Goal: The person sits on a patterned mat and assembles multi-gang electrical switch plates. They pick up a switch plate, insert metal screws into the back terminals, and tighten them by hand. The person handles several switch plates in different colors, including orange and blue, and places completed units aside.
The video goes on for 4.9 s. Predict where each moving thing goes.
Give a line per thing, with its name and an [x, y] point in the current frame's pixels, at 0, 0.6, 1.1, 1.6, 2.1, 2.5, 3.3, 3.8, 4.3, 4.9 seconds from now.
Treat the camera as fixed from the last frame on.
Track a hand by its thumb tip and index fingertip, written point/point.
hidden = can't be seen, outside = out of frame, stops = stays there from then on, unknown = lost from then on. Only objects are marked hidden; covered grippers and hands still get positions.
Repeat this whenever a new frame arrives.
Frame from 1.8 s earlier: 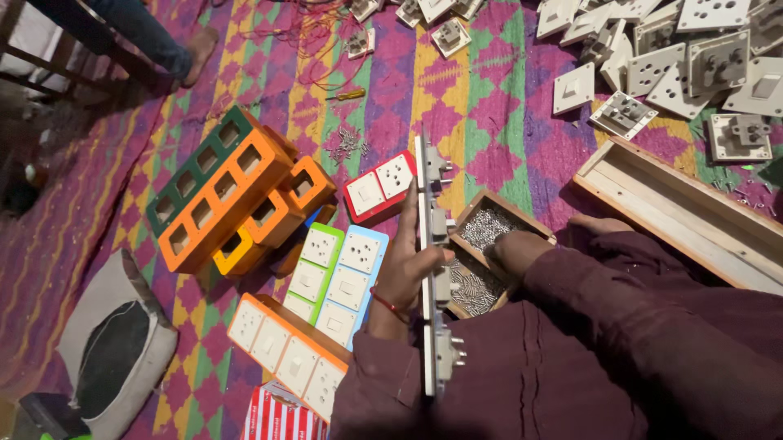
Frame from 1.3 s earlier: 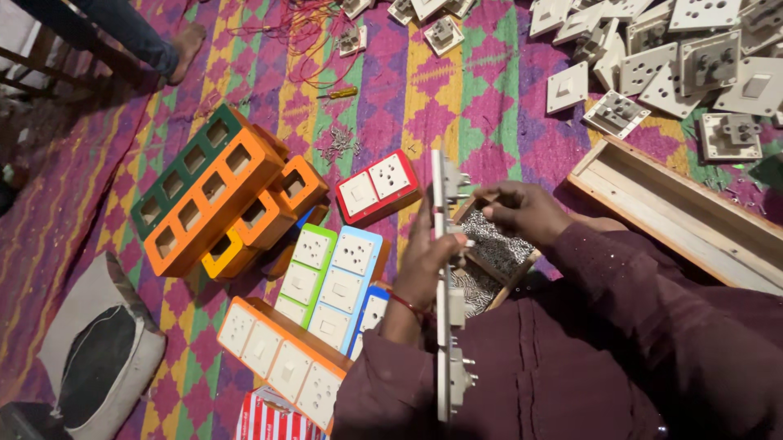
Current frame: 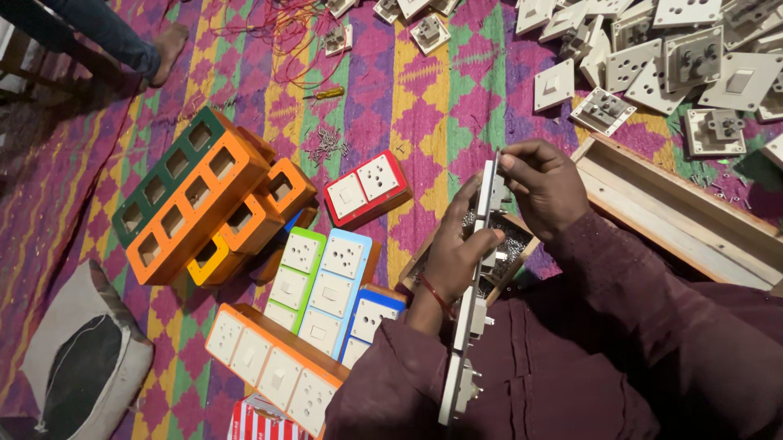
right hand: [507, 161]/[509, 152] [503, 163]/[498, 167] [500, 177]/[496, 169] [497, 177]/[497, 170] [501, 176]/[499, 169] [500, 173]/[498, 173] [503, 174]/[502, 164] [504, 177]/[500, 168] [501, 174]/[497, 166] [525, 192]/[502, 171]

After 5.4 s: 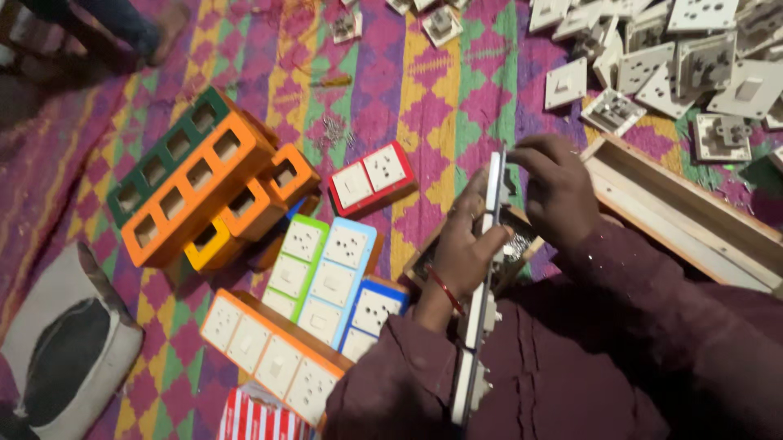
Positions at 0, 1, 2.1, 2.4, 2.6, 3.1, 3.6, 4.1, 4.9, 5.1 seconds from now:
long blue switch plate with white switches and sockets: [481, 287] [459, 280] [470, 287] stops
left hand: [504, 235]/[483, 170] [475, 222]/[464, 167] [492, 229]/[489, 174] stops
right hand: [534, 185]/[516, 159] [487, 212]/[486, 212] [505, 178]/[500, 175] [504, 182]/[499, 172] [504, 193]/[501, 176] [510, 197]/[506, 184] [508, 194]/[503, 177] [505, 190]/[504, 172] [508, 194]/[504, 178] [514, 187]/[508, 175]

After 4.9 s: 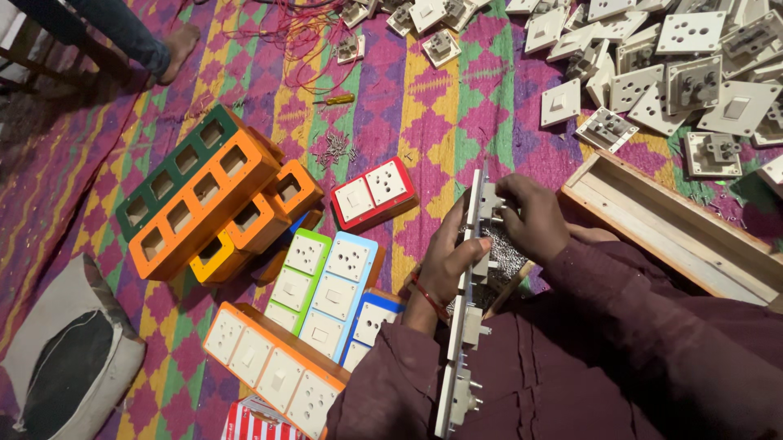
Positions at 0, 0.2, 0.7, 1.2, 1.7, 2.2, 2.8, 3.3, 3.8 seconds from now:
left hand: [484, 242]/[480, 189] [485, 245]/[482, 190] [482, 246]/[477, 190] [483, 264]/[454, 200] [461, 253]/[439, 222] [475, 253]/[454, 216] [477, 250]/[456, 215] stops
right hand: [504, 208]/[500, 192] [509, 201]/[503, 189] [503, 212]/[494, 199] [484, 258]/[475, 245] [492, 256]/[486, 254] [477, 220]/[472, 213] [479, 218]/[478, 213] [480, 220]/[478, 210] [477, 218]/[476, 205]

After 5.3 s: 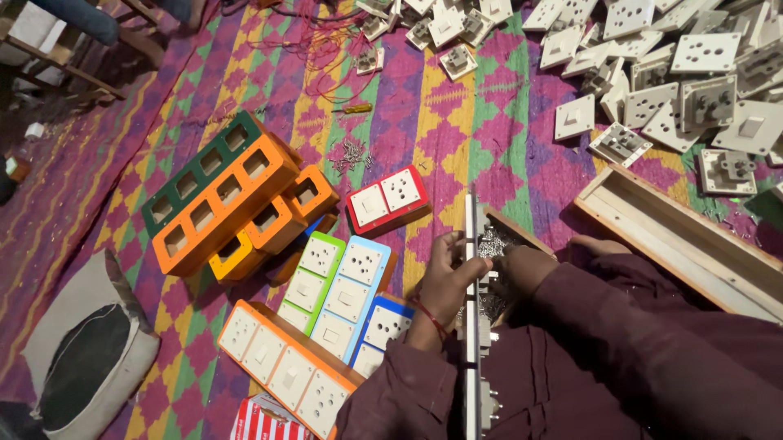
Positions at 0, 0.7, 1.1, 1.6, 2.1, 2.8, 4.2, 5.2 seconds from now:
long blue switch plate with white switches and sockets: [473, 315] [446, 310] [447, 308] [450, 310] [450, 308] [451, 306] [450, 305] [454, 248]
left hand: [486, 259]/[464, 232] [448, 244]/[455, 251] [450, 245]/[460, 235] [455, 249]/[464, 235] [452, 249]/[464, 238] [455, 249]/[459, 233] [455, 250]/[440, 221] [454, 240]/[434, 218]
right hand: [502, 282]/[493, 268] [496, 243]/[495, 241] [476, 243]/[477, 232] [476, 246]/[477, 235] [475, 243]/[474, 242] [472, 247]/[471, 244] [476, 244]/[477, 244] [461, 225]/[460, 221]

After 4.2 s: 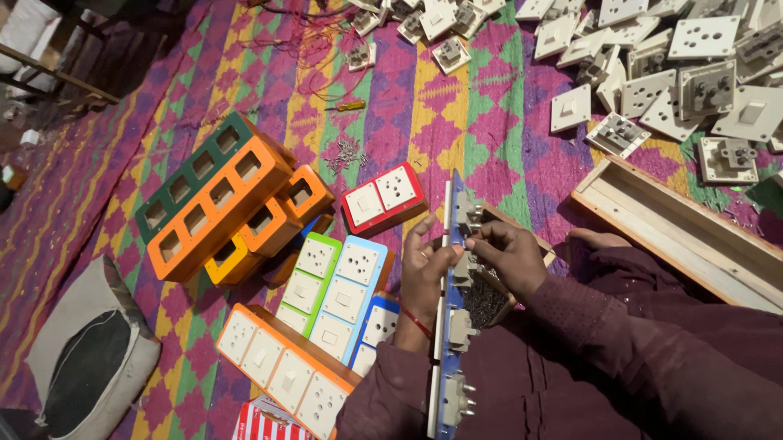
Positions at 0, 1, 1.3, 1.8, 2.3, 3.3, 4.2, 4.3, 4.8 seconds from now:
long blue switch plate with white switches and sockets: [448, 308] [451, 250] [466, 279] [466, 298] [458, 297] [453, 303] [465, 299] [463, 289] [451, 281]
left hand: [451, 253]/[435, 224] [450, 243]/[430, 220] [456, 246]/[439, 223] [464, 239]/[447, 210] [453, 241]/[437, 213] [448, 245]/[436, 216] [489, 293]/[474, 232] [476, 287]/[463, 231] [455, 280]/[441, 222]
right hand: [472, 246]/[473, 246] [458, 226]/[457, 222] [474, 242]/[478, 226] [492, 248]/[489, 242] [481, 247]/[472, 239] [479, 246]/[469, 241] [493, 205]/[486, 206] [482, 230]/[481, 214] [500, 263]/[495, 258]

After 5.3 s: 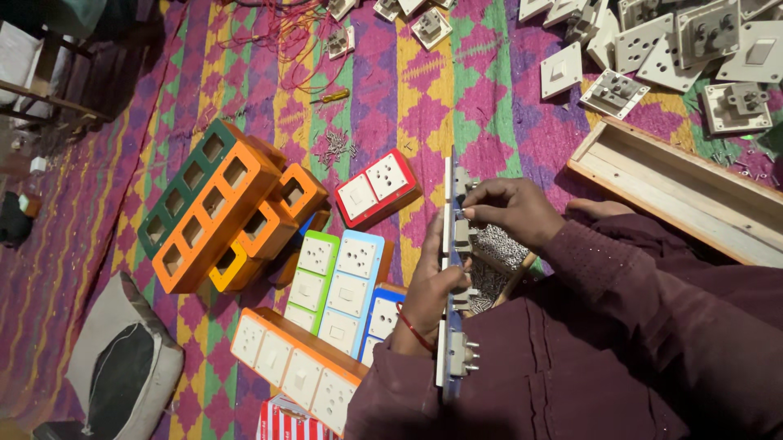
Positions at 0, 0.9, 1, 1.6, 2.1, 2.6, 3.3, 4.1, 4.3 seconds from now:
long blue switch plate with white switches and sockets: [453, 273] [455, 269] [454, 270] [449, 270] [427, 255] [436, 256] stops
left hand: [461, 270]/[443, 207] [463, 271]/[445, 207] [463, 270]/[444, 207] [459, 263]/[437, 207] [423, 269]/[423, 201] [426, 277]/[435, 207] [429, 277]/[436, 208] [424, 275]/[430, 208] [424, 276]/[430, 207]
right hand: [471, 215]/[466, 210] [488, 214]/[471, 212] [489, 212]/[468, 204] [500, 243]/[500, 237] [502, 246]/[491, 242] [458, 216]/[454, 217] [462, 211]/[458, 215] [464, 225]/[460, 222] [466, 226]/[460, 221]

